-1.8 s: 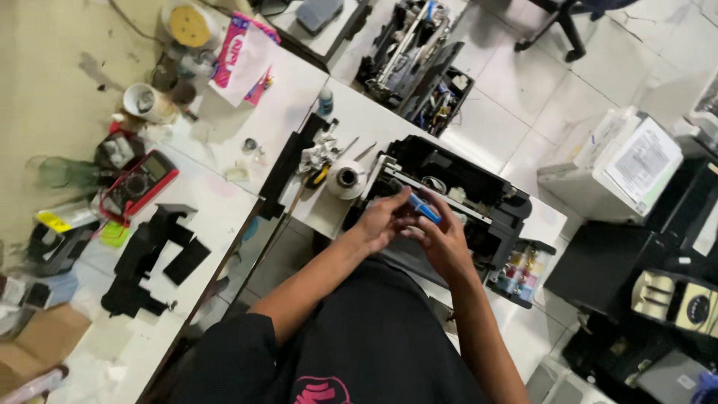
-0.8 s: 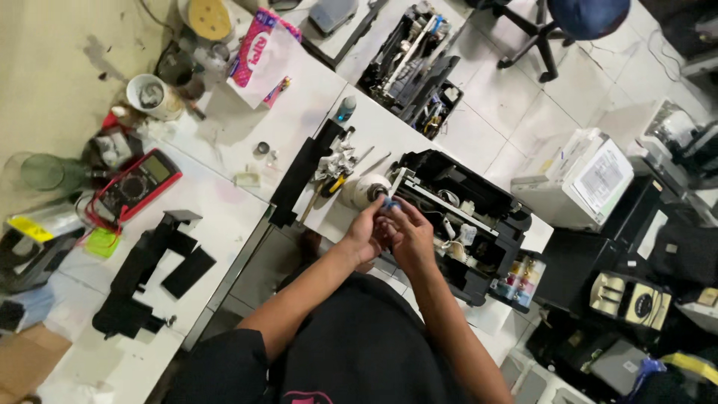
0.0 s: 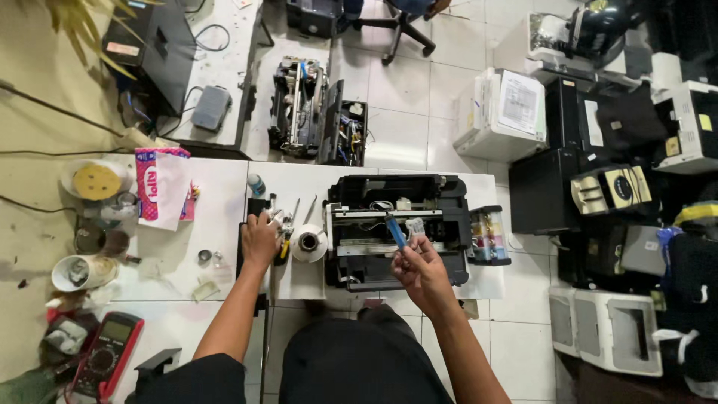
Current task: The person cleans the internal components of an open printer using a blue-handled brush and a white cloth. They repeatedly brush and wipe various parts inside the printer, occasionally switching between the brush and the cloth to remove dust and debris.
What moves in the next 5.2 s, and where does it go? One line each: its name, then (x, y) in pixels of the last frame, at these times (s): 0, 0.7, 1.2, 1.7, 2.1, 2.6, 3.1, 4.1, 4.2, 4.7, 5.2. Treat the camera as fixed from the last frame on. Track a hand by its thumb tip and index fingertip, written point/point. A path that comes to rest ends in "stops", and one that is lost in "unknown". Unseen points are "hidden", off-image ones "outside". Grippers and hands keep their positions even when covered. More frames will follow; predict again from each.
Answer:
syringe with blue plunger: (396, 232) (424, 225) (449, 242) (489, 248) (477, 278) (482, 274) (501, 281) (455, 262) (444, 259) (467, 233) (478, 254)
crumpled ink-stained white cloth: (280, 221) (271, 228) (448, 223) (455, 263) (469, 287) (489, 279) (474, 282) (463, 283) (441, 277) (250, 240) (253, 237)
left hand: (280, 238)/(276, 229) (254, 228)/(252, 227) (434, 231)/(436, 224) (440, 226)/(439, 220) (455, 284)/(448, 264) (473, 285)/(473, 267) (457, 273)/(432, 247) (443, 265)/(445, 251) (420, 257)/(422, 247) (244, 231)/(234, 223) (248, 230)/(235, 219)
right hand: (405, 247)/(412, 248) (433, 241)/(442, 239) (459, 254)/(468, 258) (481, 253)/(481, 232) (475, 282)/(464, 268) (474, 279)/(467, 264) (498, 287)/(486, 271) (461, 269)/(459, 252) (448, 266)/(447, 248) (465, 236)/(465, 223) (477, 257)/(477, 246)

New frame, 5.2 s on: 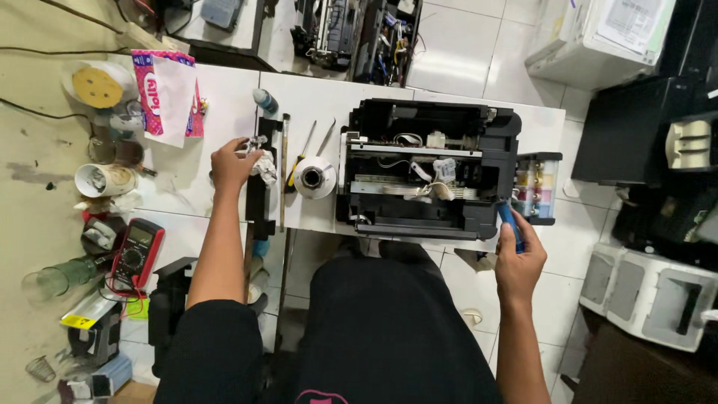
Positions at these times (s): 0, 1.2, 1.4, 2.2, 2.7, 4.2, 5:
syringe with blue plunger: (508, 221) (481, 198) (464, 196) (470, 198) (457, 197) (465, 203) (462, 210)
crumpled ink-stained white cloth: (263, 164) (302, 144) stops
white and magenta ink cartridge: (421, 172) hidden hidden (422, 178) (418, 176) (427, 172) (438, 193)
left hand: (260, 153)/(248, 139) (432, 199)/(437, 183) (438, 191)/(443, 168) (420, 182)/(420, 165) (409, 181)/(405, 167) (432, 165)/(426, 157) (424, 195)/(426, 193)
right hand: (506, 224)/(510, 211) (478, 203)/(481, 186) (463, 201)/(469, 189) (468, 203)/(473, 195) (457, 206)/(464, 195) (468, 210)/(469, 202) (461, 221)/(469, 220)

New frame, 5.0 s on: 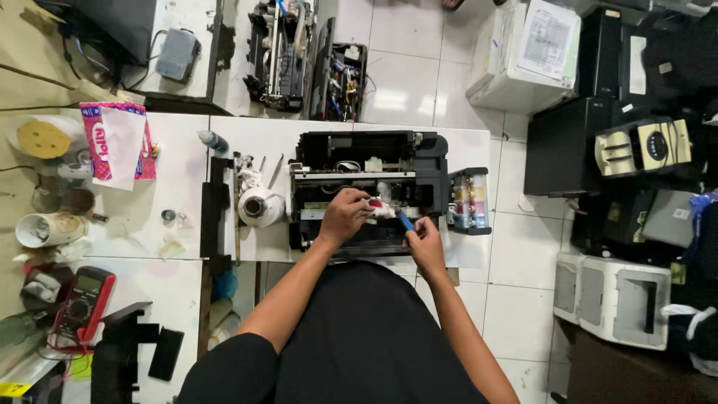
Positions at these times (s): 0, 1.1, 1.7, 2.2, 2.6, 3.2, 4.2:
syringe with blue plunger: (406, 222) (396, 208) (385, 223) stops
left hand: (368, 211)/(369, 209) (375, 207)/(365, 204) (370, 196)/(367, 197) (374, 198)/(369, 196) (374, 199)/(369, 196) (372, 199)/(367, 195) (367, 200)/(362, 195)
right hand: (406, 233)/(414, 231) (378, 210)/(387, 212) (387, 225)/(382, 228) (384, 225)/(379, 224) (386, 223)/(381, 221) (383, 223)/(381, 220) (381, 223)/(383, 215)

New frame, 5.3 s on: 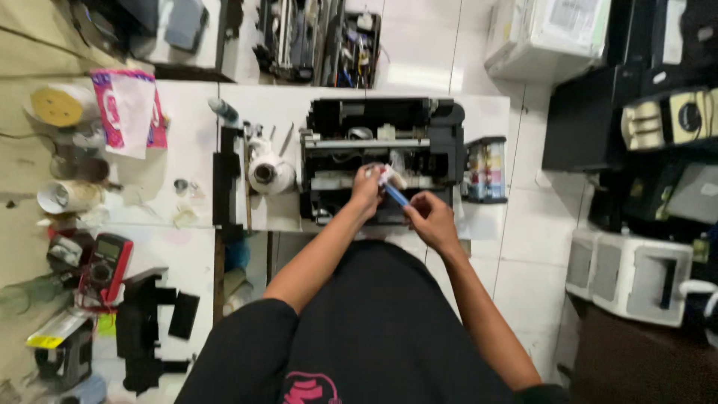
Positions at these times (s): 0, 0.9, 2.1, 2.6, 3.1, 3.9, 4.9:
syringe with blue plunger: (396, 195) (400, 189) (404, 193) (406, 192) (410, 194) (419, 191) (414, 184)
left hand: (378, 166)/(378, 164) (379, 168)/(378, 165) (382, 168)/(381, 164) (382, 167)/(380, 162) (381, 167)/(379, 162) (380, 165)/(379, 162) (365, 159)/(378, 163)
right hand: (402, 209)/(407, 205) (415, 193)/(417, 195) (415, 202)/(423, 204) (417, 198)/(431, 206) (420, 200)/(439, 212) (423, 195)/(444, 207) (424, 189)/(448, 200)

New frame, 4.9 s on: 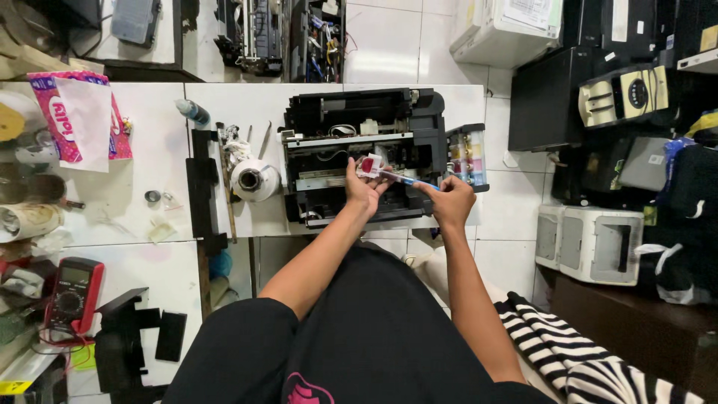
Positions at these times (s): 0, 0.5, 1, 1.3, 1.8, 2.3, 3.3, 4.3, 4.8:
syringe with blue plunger: (406, 180) (407, 181) (408, 183) (408, 182) (408, 183) (412, 183) (420, 187) (436, 168) (436, 171)
left hand: (351, 156)/(364, 159) (353, 156)/(367, 157) (355, 156)/(368, 158) (355, 156)/(368, 158) (379, 165)/(368, 157) (384, 164)/(379, 159) (382, 162)/(368, 154) (372, 152)/(372, 154) (373, 157)/(369, 155)
right hand: (417, 184)/(441, 193) (417, 185)/(442, 194) (419, 188)/(443, 197) (418, 189)/(442, 198) (419, 189)/(443, 198) (421, 188)/(444, 197) (422, 193)/(446, 206) (444, 179)/(465, 199) (442, 182)/(465, 201)

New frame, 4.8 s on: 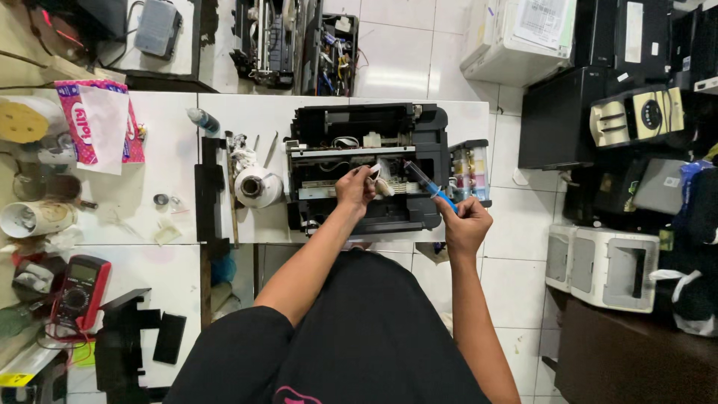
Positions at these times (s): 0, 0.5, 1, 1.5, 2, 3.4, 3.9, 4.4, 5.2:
syringe with blue plunger: (432, 186) (434, 183) (404, 171) (309, 182) (273, 208) (322, 154) (312, 164) (369, 189) (427, 205)
crumpled ink-stained white cloth: (242, 155) (242, 155) (242, 155) (242, 155) (242, 155) (238, 147) (275, 162) (339, 173) (387, 197)
left hand: (373, 170)/(369, 169) (369, 163)/(370, 168) (386, 184)/(375, 156) (295, 154)/(311, 172) (266, 189)/(286, 198) (242, 161)/(245, 157) (262, 159)/(262, 138) (337, 186)/(333, 169) (377, 192)/(383, 173)
right hand: (438, 198)/(459, 217) (442, 193)/(464, 214) (413, 183)/(433, 205) (319, 231)/(311, 170) (266, 225)/(248, 196) (346, 152)/(335, 143) (331, 176)/(316, 157) (360, 191)/(351, 176) (417, 210)/(405, 186)

